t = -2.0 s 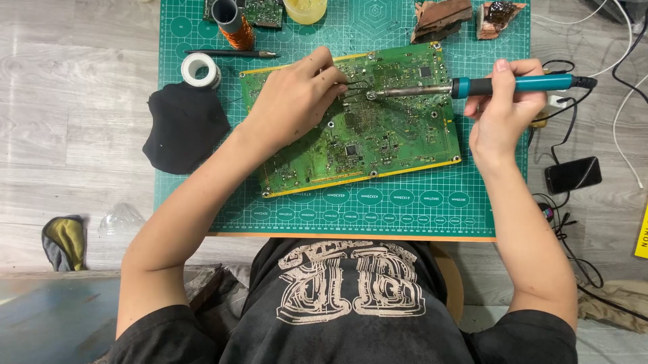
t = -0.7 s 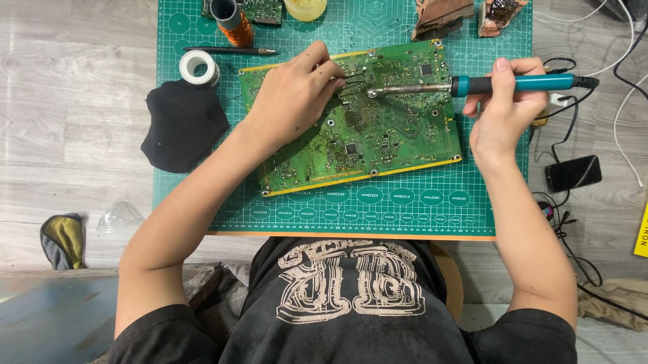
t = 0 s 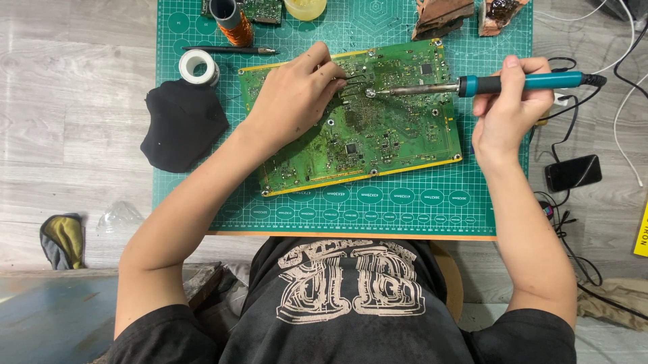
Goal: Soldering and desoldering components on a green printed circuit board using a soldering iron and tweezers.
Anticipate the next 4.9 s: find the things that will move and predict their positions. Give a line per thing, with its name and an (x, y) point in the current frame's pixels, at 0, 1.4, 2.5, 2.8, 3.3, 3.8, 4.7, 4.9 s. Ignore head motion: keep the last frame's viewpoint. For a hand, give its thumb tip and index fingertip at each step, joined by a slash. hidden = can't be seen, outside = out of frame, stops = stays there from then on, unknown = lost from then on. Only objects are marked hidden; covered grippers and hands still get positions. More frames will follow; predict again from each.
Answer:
right hand: (512, 60)/(509, 77) (500, 60)/(500, 75) (500, 64)/(500, 77) (503, 63)/(503, 75) (525, 57)/(520, 73) (500, 61)/(495, 72) (506, 56)/(499, 70) (509, 56)/(501, 71)

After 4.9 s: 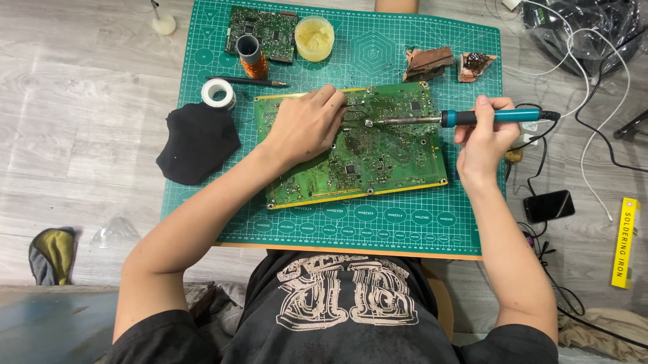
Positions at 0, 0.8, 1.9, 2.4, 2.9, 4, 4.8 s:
teal soldering iron: (463, 118) (461, 117) (480, 119) (483, 117) (484, 117) stops
left hand: (343, 111)/(337, 108) (343, 112)/(337, 109) (345, 105)/(342, 108) (344, 115)/(344, 107) (345, 115)/(345, 109) (332, 115)/(355, 104) (347, 122)/(364, 117)
right hand: (484, 97)/(478, 108) (483, 97)/(477, 108) (504, 96)/(500, 111) (510, 96)/(502, 115) (511, 96)/(502, 116) (514, 96)/(506, 117) (515, 97)/(507, 117)

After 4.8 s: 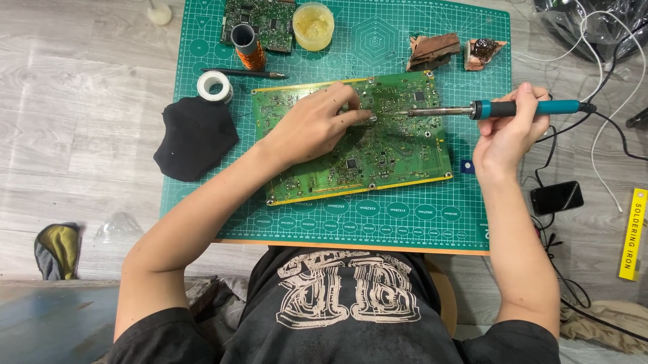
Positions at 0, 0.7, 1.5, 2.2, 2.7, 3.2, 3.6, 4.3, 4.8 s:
left hand: (348, 115)/(365, 109) (341, 109)/(363, 104) (336, 112)/(357, 105) (341, 103)/(350, 90) (349, 107)/(354, 95) (349, 107)/(351, 96) (347, 108)/(350, 98) (350, 104)/(345, 97) (341, 106)/(346, 107)

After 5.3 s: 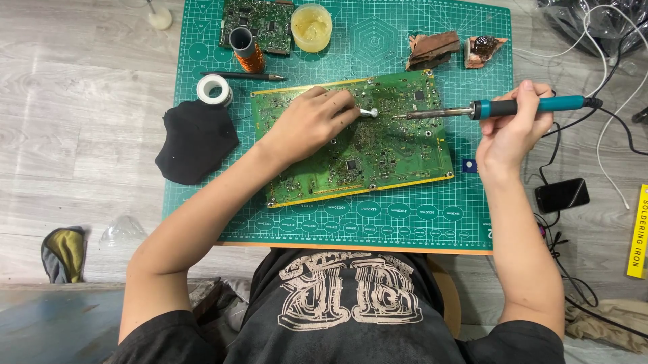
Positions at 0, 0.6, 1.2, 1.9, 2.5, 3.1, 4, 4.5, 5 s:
teal soldering iron: (497, 107) (497, 107) (493, 114) (494, 113) (496, 112) (500, 111) (459, 105) (460, 112) (461, 111)
curved metal tweezers: (359, 110) (361, 114) (356, 84) (408, 37) (409, 40) (341, 55) (307, 67) stops
small silver solder lump: (374, 112) (376, 116) (379, 87) (430, 39) stops
left hand: (346, 114)/(353, 111) (349, 118)/(358, 111) (352, 87)/(354, 85) (406, 37)/(406, 40) (405, 41)/(404, 46) (335, 62)/(340, 60) (306, 73)/(308, 74) (310, 73)/(307, 73) (307, 73)/(302, 74)
right hand: (526, 84)/(518, 104) (526, 84)/(516, 104) (521, 85)/(515, 107) (521, 86)/(513, 104) (523, 85)/(517, 104) (527, 84)/(522, 102) (475, 86)/(467, 97) (471, 103)/(468, 102) (474, 97)/(465, 107)

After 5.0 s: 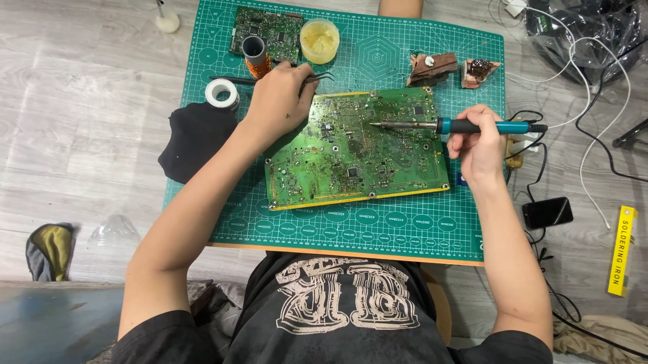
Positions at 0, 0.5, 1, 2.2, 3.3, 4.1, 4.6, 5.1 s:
teal soldering iron: (458, 126) (456, 127) (452, 127) (461, 129) (568, 113) (571, 114) (567, 115) (559, 113)
curved metal tweezers: (313, 78) (315, 82) (314, 82) (312, 86) (339, 91) hidden hidden (335, 148)
large green circuit board: (354, 148) (354, 148) (354, 148) (354, 148) (380, 121) (387, 159) (371, 171) (368, 157)
left hand: (313, 82)/(308, 83) (315, 86)/(312, 88) (315, 87)/(312, 88) (313, 93)/(311, 94) (349, 70)/(336, 80) (326, 173)/(330, 174) (330, 207)/(322, 214) (329, 146)/(336, 149)
right hand: (470, 114)/(461, 123) (468, 116)/(458, 124) (466, 117)/(457, 124) (476, 116)/(464, 126) (593, 125)/(568, 114) (594, 125)/(568, 113) (592, 124)/(568, 113) (582, 122)/(558, 111)

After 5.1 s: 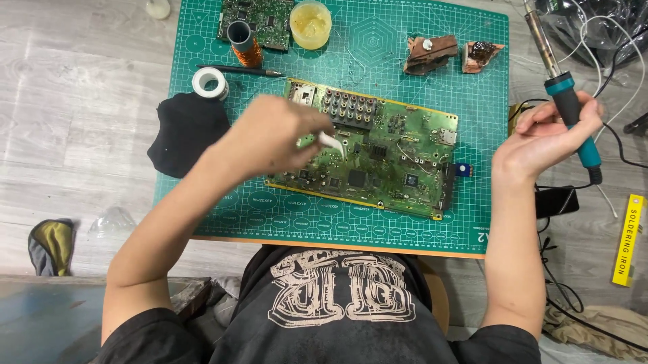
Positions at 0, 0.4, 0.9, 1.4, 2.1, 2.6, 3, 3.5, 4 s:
teal soldering iron: (566, 99) (547, 97) (529, 100) (505, 106) (462, 106) (483, 105) (473, 106) (477, 104) (481, 102)
curved metal tweezers: (327, 140) (319, 136) (319, 142) (291, 135) (288, 135) (289, 135) (291, 134) (297, 109) (291, 106)
large green circuit board: (362, 149) (362, 149) (359, 150) (327, 148) stops
left hand: (321, 137)/(328, 140) (327, 145)/(325, 133) (323, 144)/(305, 138) (286, 151)/(268, 140) (281, 154)/(286, 137) (281, 155)/(287, 137) (283, 153)/(289, 135) (297, 130)/(299, 106) (294, 129)/(293, 100)
right hand: (591, 109)/(565, 97) (576, 103)/(550, 95) (570, 94)/(535, 95) (540, 89)/(509, 101) (492, 85)/(463, 98) (518, 86)/(484, 94) (503, 85)/(473, 96) (507, 84)/(475, 95) (513, 84)/(481, 93)

